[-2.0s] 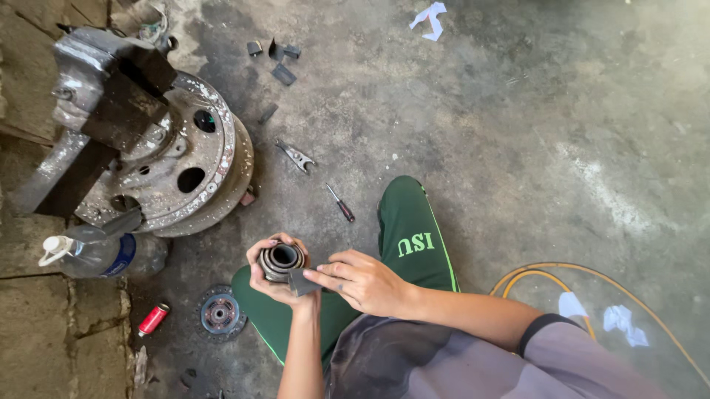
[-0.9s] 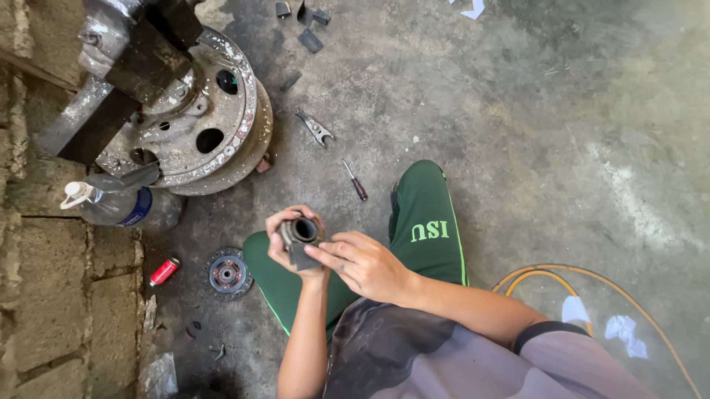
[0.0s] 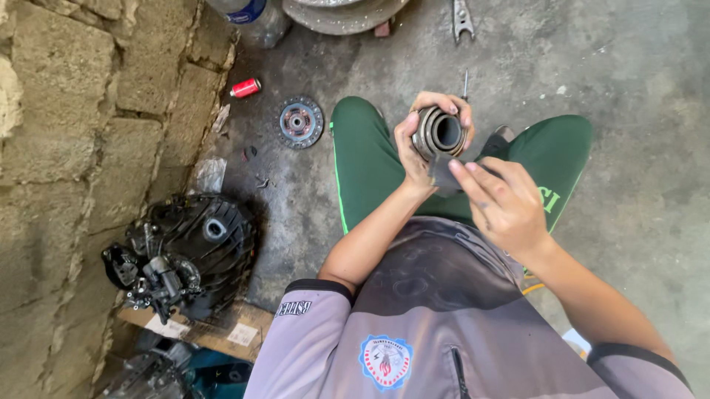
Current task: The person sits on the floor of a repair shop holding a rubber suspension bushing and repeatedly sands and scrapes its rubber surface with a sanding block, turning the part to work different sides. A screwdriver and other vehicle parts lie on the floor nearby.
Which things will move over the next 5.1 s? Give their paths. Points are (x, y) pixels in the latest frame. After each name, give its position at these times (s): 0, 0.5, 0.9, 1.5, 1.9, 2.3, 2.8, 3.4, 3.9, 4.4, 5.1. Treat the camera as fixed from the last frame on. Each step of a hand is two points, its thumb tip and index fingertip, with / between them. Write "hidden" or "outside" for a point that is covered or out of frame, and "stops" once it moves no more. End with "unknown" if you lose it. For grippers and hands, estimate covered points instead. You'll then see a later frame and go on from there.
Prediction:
round metal ringed bushing: (439, 133) (440, 145) (439, 143) (430, 143) (434, 145) (434, 146) (438, 149) (437, 148) (426, 143) (423, 144) (416, 148)
folded dark gray sandpaper: (451, 174) (456, 190) (449, 189) (463, 196) (462, 190) (463, 192) (462, 188) (448, 180) (440, 173) (438, 169) (439, 165)
left hand: (413, 113)/(450, 111) (411, 123)/(453, 127) (406, 120)/(449, 126) (400, 118)/(441, 127) (406, 120)/(448, 130) (408, 122)/(448, 131) (413, 132)/(454, 135) (409, 139)/(448, 128) (400, 134)/(438, 123) (401, 140)/(434, 120) (403, 155)/(419, 112)
right hand: (472, 189)/(453, 168) (476, 199)/(456, 182) (474, 200)/(455, 182) (480, 201)/(465, 191) (478, 196)/(463, 184) (477, 199)/(464, 186) (475, 191)/(461, 182) (468, 191)/(456, 175) (460, 189)/(447, 170) (458, 184)/(443, 163) (454, 185)/(443, 161)

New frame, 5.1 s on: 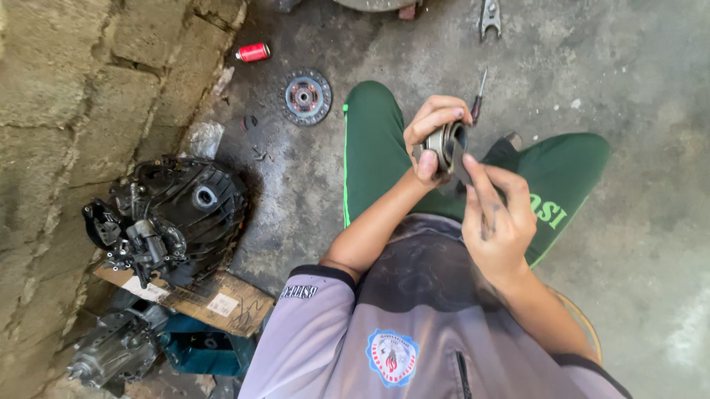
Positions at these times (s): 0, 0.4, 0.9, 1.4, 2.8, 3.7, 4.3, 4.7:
round metal ringed bushing: (444, 147) (443, 146) (454, 155) (456, 149) (456, 154) (466, 140) (459, 142) (460, 146)
folded dark gray sandpaper: (464, 168) (459, 179) (463, 187) (498, 189) (476, 176) (476, 186) (457, 197) (465, 207)
left hand: (429, 153)/(453, 110) (428, 157)/(453, 116) (431, 165)/(468, 122) (429, 129)/(475, 126) (454, 186)/(456, 149) (448, 127)/(481, 98) (455, 120)/(478, 111) (447, 116)/(473, 125)
right hand: (474, 191)/(471, 166) (473, 193)/(469, 169) (486, 201)/(477, 180) (511, 206)/(509, 188) (484, 201)/(483, 175) (489, 185)/(479, 172) (469, 212)/(451, 194) (484, 219)/(462, 201)

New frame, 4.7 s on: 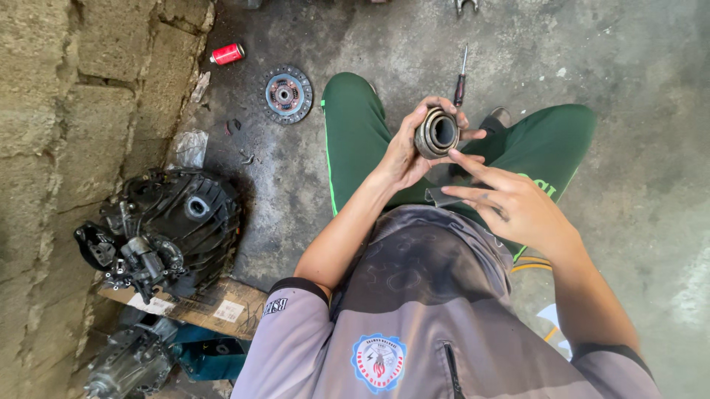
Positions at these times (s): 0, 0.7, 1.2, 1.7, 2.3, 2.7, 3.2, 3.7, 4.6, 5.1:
round metal ringed bushing: (438, 133) (439, 136) (442, 136) (442, 138) (431, 135) (429, 135) (420, 128) (422, 129) (411, 128) (413, 131)
folded dark gray sandpaper: (449, 196) (450, 168) (453, 167) (452, 168) (446, 160) (447, 157) (441, 159) (433, 159) (427, 161) (427, 157)
left hand: (421, 104)/(449, 111) (425, 110)/(442, 117) (428, 111)/(445, 116) (430, 113)/(445, 119) (417, 119)/(432, 116) (417, 117)/(431, 116) (411, 117)/(425, 106) (408, 118)/(424, 107) (391, 119)/(413, 107) (392, 121)/(415, 110)
right hand: (469, 206)/(445, 191) (466, 181)/(456, 163) (468, 181)/(457, 163) (468, 183)/(455, 164) (460, 177)/(449, 152) (464, 178)/(451, 154) (459, 170)/(445, 144) (450, 170)/(438, 147) (444, 178)/(431, 156) (440, 173)/(431, 148)

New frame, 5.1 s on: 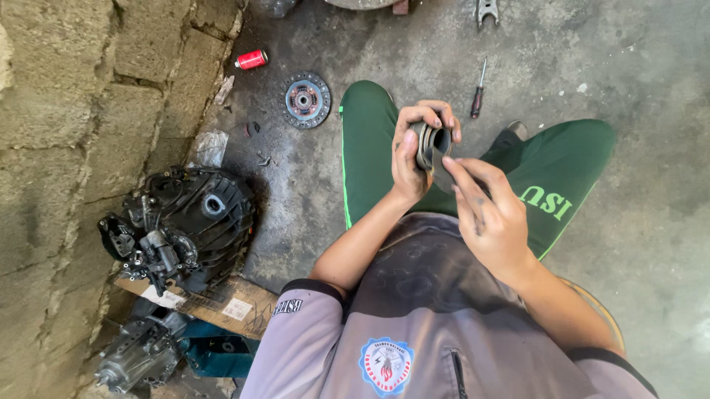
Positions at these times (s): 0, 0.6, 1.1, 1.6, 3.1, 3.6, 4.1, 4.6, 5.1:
round metal ringed bushing: (432, 144) (429, 139) (430, 133) (432, 136) (445, 141) (445, 139) (439, 139) (441, 143) (446, 157)
folded dark gray sandpaper: (444, 171) (441, 171) (439, 168) (445, 169) (463, 175) (464, 173) (455, 172) (467, 193) (548, 196)
left hand: (411, 134)/(434, 124) (411, 130)/(433, 119) (407, 120)/(431, 114) (408, 111)/(436, 115) (424, 110)/(450, 121) (422, 114)/(445, 122) (415, 126)/(437, 117) (417, 116)/(450, 128) (424, 125)/(461, 136)
right hand: (457, 187)/(448, 162) (455, 185)/(446, 159) (455, 182)/(444, 157) (463, 184)/(448, 159) (482, 184)/(462, 168) (483, 185)/(464, 165) (475, 183)/(458, 162) (488, 205)/(483, 185) (553, 201)/(546, 189)

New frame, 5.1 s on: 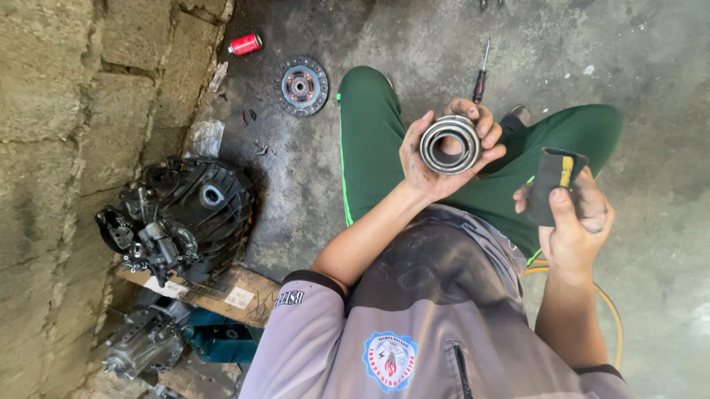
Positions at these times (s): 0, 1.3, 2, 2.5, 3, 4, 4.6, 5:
round metal ringed bushing: (449, 145) (451, 156) (453, 156) (456, 159) (456, 161) (460, 165) (461, 161) (466, 152)
folded dark gray sandpaper: (554, 185) (518, 183) (496, 169) (494, 164) (489, 163) (490, 179) (489, 173) (470, 191)
left hand: (426, 112)/(464, 123) (428, 122)/(460, 135) (431, 129)/(463, 126) (441, 126)/(470, 137) (447, 130)/(474, 142) (459, 164)/(468, 149) (462, 155)/(464, 140) (465, 150)/(468, 133)
right hand: (559, 190)/(552, 177) (521, 188)/(521, 168) (498, 181)/(499, 163) (509, 172)/(501, 158) (509, 171)/(490, 152) (508, 195)/(500, 178) (501, 193)/(492, 177) (493, 200)/(480, 183)

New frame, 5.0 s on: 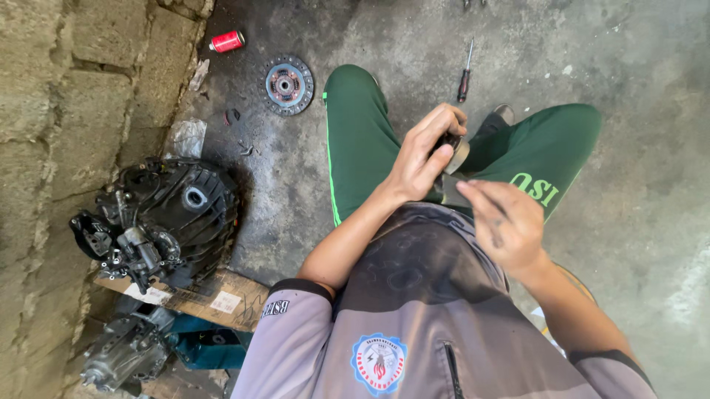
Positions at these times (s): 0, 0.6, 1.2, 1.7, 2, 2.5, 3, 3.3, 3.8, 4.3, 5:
round metal ringed bushing: (453, 152) (453, 150) (447, 145) (443, 142) (444, 141) (436, 143) (438, 146) (436, 142) (444, 137) (452, 135) (448, 133)
folded dark gray sandpaper: (457, 191) (466, 183) (499, 160) (490, 163) (485, 165) (485, 167) (469, 167) (460, 162) stops
left hand: (452, 150)/(454, 133) (455, 148)/(455, 130) (434, 109)/(457, 123) (430, 113)/(459, 122) (425, 112)/(449, 118) (413, 119)/(450, 127) (415, 127)/(446, 131) (411, 127)/(437, 127) (417, 120)/(440, 124) (428, 118)/(453, 120) (422, 117)/(446, 116)
right hand: (480, 199)/(467, 183) (489, 189)/(478, 173) (514, 158)/(499, 144) (506, 159)/(483, 150) (492, 165)/(481, 149) (491, 167)/(482, 151) (482, 177)/(470, 164) (480, 168)/(466, 154) (477, 165)/(465, 150) (485, 172)/(472, 149) (475, 168)/(468, 149)

